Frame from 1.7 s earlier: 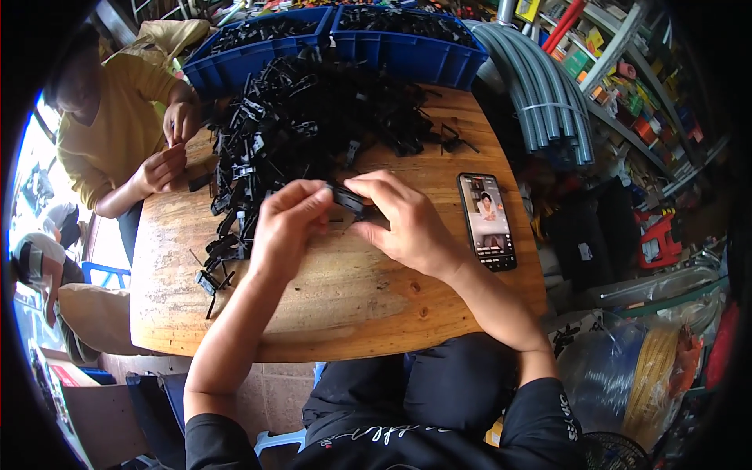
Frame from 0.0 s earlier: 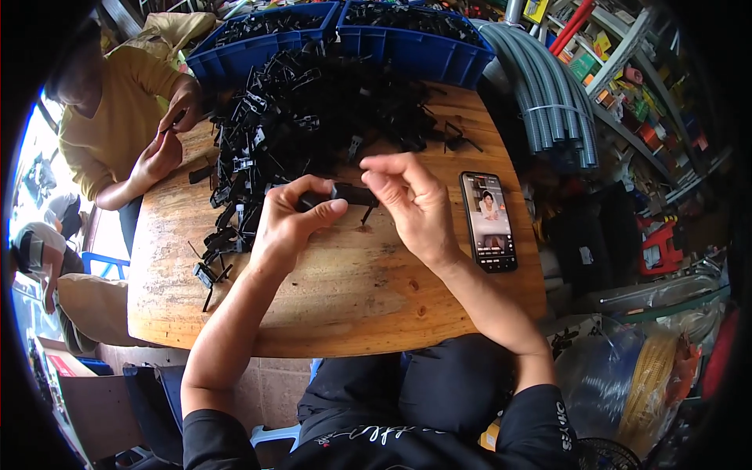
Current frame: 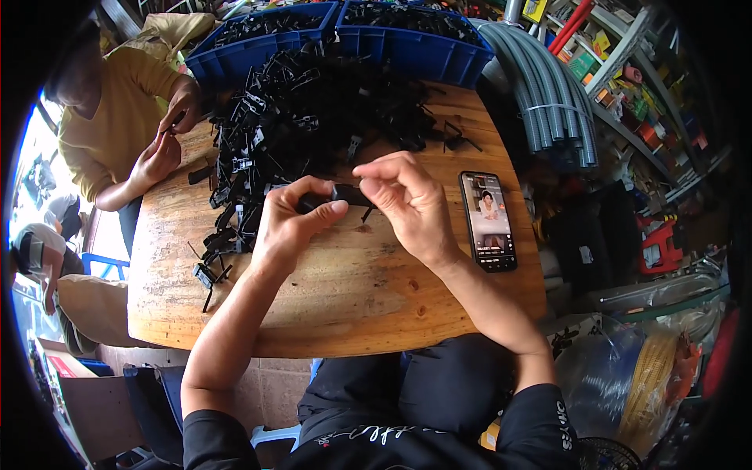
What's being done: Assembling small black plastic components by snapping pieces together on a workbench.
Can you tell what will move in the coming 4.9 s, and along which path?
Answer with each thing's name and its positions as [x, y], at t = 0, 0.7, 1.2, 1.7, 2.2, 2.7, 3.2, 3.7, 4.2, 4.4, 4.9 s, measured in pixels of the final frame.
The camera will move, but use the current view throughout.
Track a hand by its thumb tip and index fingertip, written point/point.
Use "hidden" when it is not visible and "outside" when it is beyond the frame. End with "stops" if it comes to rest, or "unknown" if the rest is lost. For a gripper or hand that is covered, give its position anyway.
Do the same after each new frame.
black plastic clip part: [350, 195] [343, 194] [340, 199] [289, 209] hidden hidden hidden hidden hidden hidden hidden
black plastic clip part: hidden hidden hidden hidden [348, 195] [351, 209] [359, 196] [353, 209] [356, 210] [349, 201] [256, 186]
left hand: [345, 204]/[339, 196] [330, 194]/[325, 194] [345, 206]/[339, 205] [300, 178]/[297, 168] [337, 202]/[338, 193] [336, 216]/[346, 194] [347, 203]/[345, 203] [352, 217]/[346, 203] [342, 200]/[346, 203] [353, 206]/[350, 206] [261, 155]/[249, 157]
right hand: [364, 186]/[359, 175] [348, 214]/[343, 187] [348, 215]/[340, 189] [363, 178]/[355, 171] [373, 183]/[366, 173] [373, 182]/[357, 183] [371, 186]/[375, 156] [371, 195]/[358, 200] [358, 227]/[352, 186] [359, 213]/[354, 190] [328, 211]/[319, 189]

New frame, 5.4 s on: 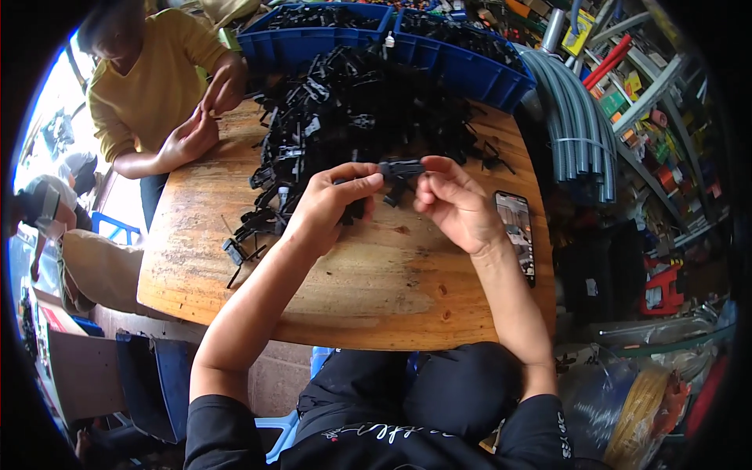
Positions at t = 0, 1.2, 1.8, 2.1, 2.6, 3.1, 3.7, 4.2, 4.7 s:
black plastic clip part: [402, 172] [386, 189] [390, 192] [347, 187] [348, 210] [352, 215] hidden hidden hidden
black plastic clip part: hidden hidden hidden [395, 199] [397, 185] [387, 186] [395, 194] [401, 198] [390, 198]
left hand: [377, 175]/[380, 175] [373, 179]/[372, 179] [385, 189]/[374, 190] [355, 169]/[349, 165] [369, 178]/[373, 174] [376, 179]/[378, 185] [392, 204]/[388, 190] [388, 195]/[385, 189] [390, 202]/[389, 203]
right hand: [433, 180]/[420, 163] [394, 219]/[393, 180] [400, 199]/[393, 163] [411, 196]/[404, 185] [413, 194]/[409, 184] [412, 205]/[398, 196] [409, 190]/[404, 185] [404, 199]/[398, 186] [394, 210]/[396, 182]

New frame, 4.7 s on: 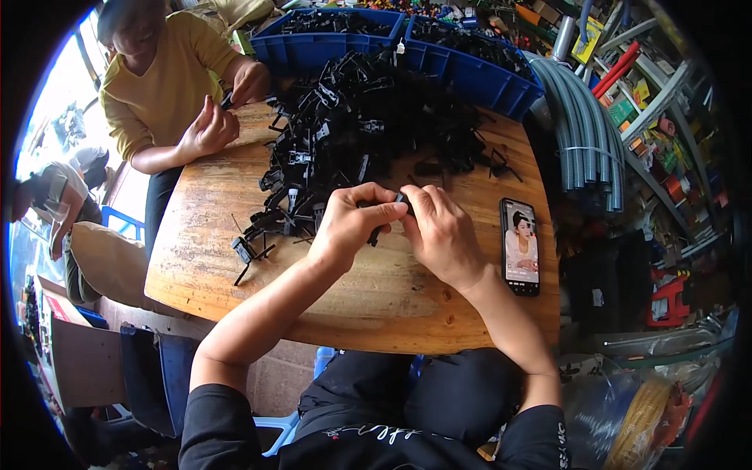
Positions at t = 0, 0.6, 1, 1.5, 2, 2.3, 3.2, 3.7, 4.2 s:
black plastic clip part: [403, 202] [420, 208] [430, 212] [483, 20] hidden hidden hidden hidden hidden
left hand: [403, 206]/[401, 207] [438, 240]/[427, 192] [429, 236]/[423, 176] [418, 258]/[440, 236] [411, 252]/[434, 232] [406, 209]/[414, 179] [400, 203]/[398, 206] [408, 219]/[409, 205] [403, 202]/[401, 204]
right hand: [407, 214]/[409, 186] [424, 199]/[394, 193] [459, 172]/[425, 181] [502, 13]/[483, 17] [494, 44]/[481, 48] [440, 189]/[424, 179] [424, 215]/[430, 197] [423, 218]/[423, 205] [411, 238]/[416, 209]

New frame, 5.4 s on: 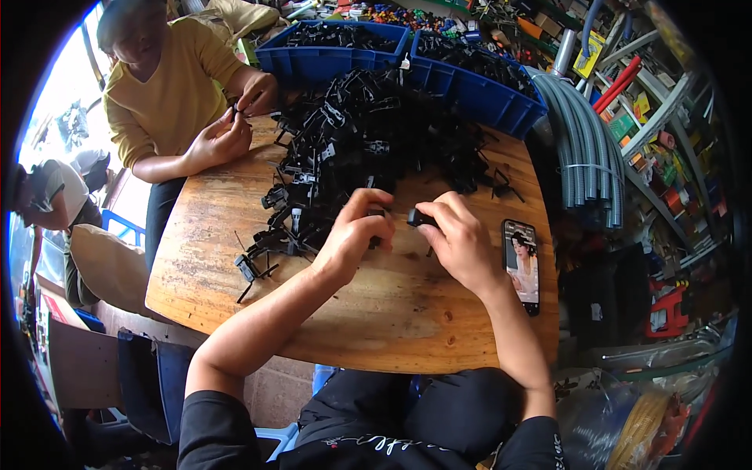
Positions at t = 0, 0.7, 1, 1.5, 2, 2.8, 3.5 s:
left hand: [388, 224]/[390, 203] [412, 224]/[408, 217] [413, 231]/[407, 218] [407, 213]/[408, 221] [381, 183]/[378, 186] [405, 220]/[406, 213] [414, 238]/[407, 228]
right hand: [431, 230]/[427, 211] [435, 212]/[431, 198] [430, 218]/[419, 221] [417, 236]/[420, 201] [409, 207]/[401, 178] [436, 234]/[427, 219] [436, 228]/[433, 211]

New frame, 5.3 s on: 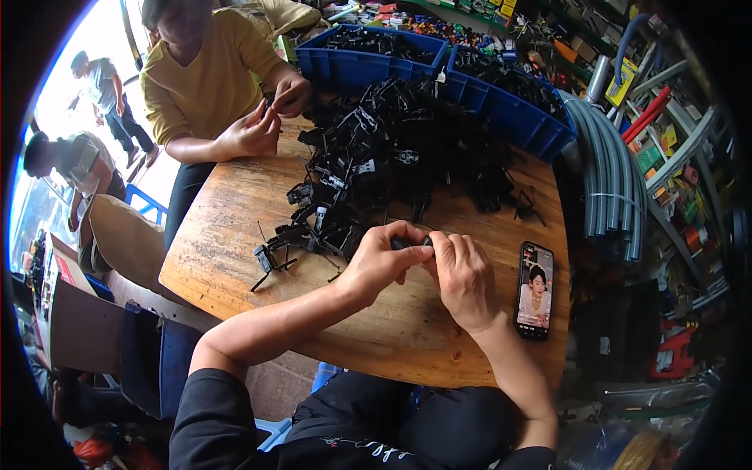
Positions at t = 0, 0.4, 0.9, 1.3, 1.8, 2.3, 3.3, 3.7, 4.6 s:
black plastic clip part: [423, 243] [419, 230] [370, 206] [398, 234] [404, 243] hidden hidden hidden hidden
black plastic clip part: hidden hidden hidden [448, 248] [437, 245] [432, 257] [427, 242] stops
left hand: [430, 246]/[425, 247] [426, 238]/[416, 228] [376, 185]/[377, 178] [432, 247]/[429, 237] [434, 255]/[427, 241] [430, 261]/[424, 248] [433, 246]/[427, 247] [427, 243]/[422, 246] [429, 242]/[420, 243]
right hand: [435, 254]/[436, 237] [424, 240]/[429, 224] [426, 240]/[429, 228] [476, 235]/[462, 239] [452, 247]/[450, 242] [450, 249]/[442, 252] [437, 253]/[436, 233] [428, 251]/[434, 235] [430, 246]/[426, 239]

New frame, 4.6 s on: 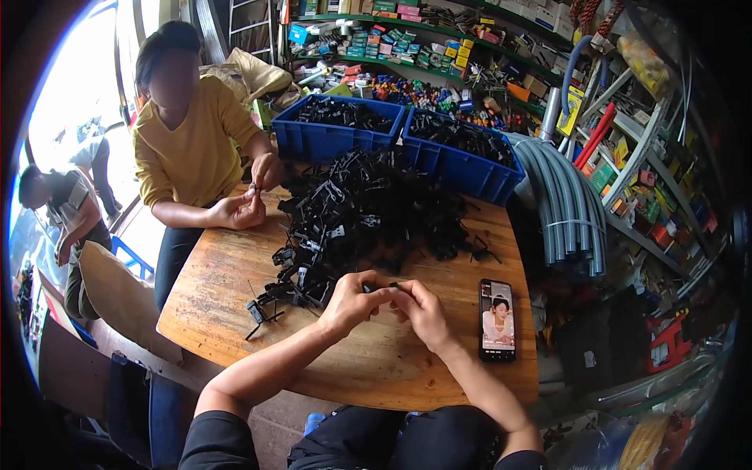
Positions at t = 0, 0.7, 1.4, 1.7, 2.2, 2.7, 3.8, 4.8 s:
black plastic clip part: [391, 288] [409, 305] hidden hidden hidden hidden hidden hidden
black plastic clip part: hidden hidden hidden hidden [401, 279] [401, 283] [398, 294] [375, 278]
left hand: [394, 290]/[387, 292] [414, 313]/[411, 268] [401, 310]/[407, 281] [413, 327]/[416, 321] [413, 339]/[414, 335] [388, 283]/[398, 284] [396, 298]/[391, 289] [373, 271]/[369, 267]
right hand: [396, 295]/[392, 289] [409, 289]/[391, 291] [490, 149]/[476, 159] [435, 241]/[429, 241] [409, 285]/[412, 280] [414, 292]/[409, 280] [411, 290]/[405, 288] [415, 284]/[412, 261]

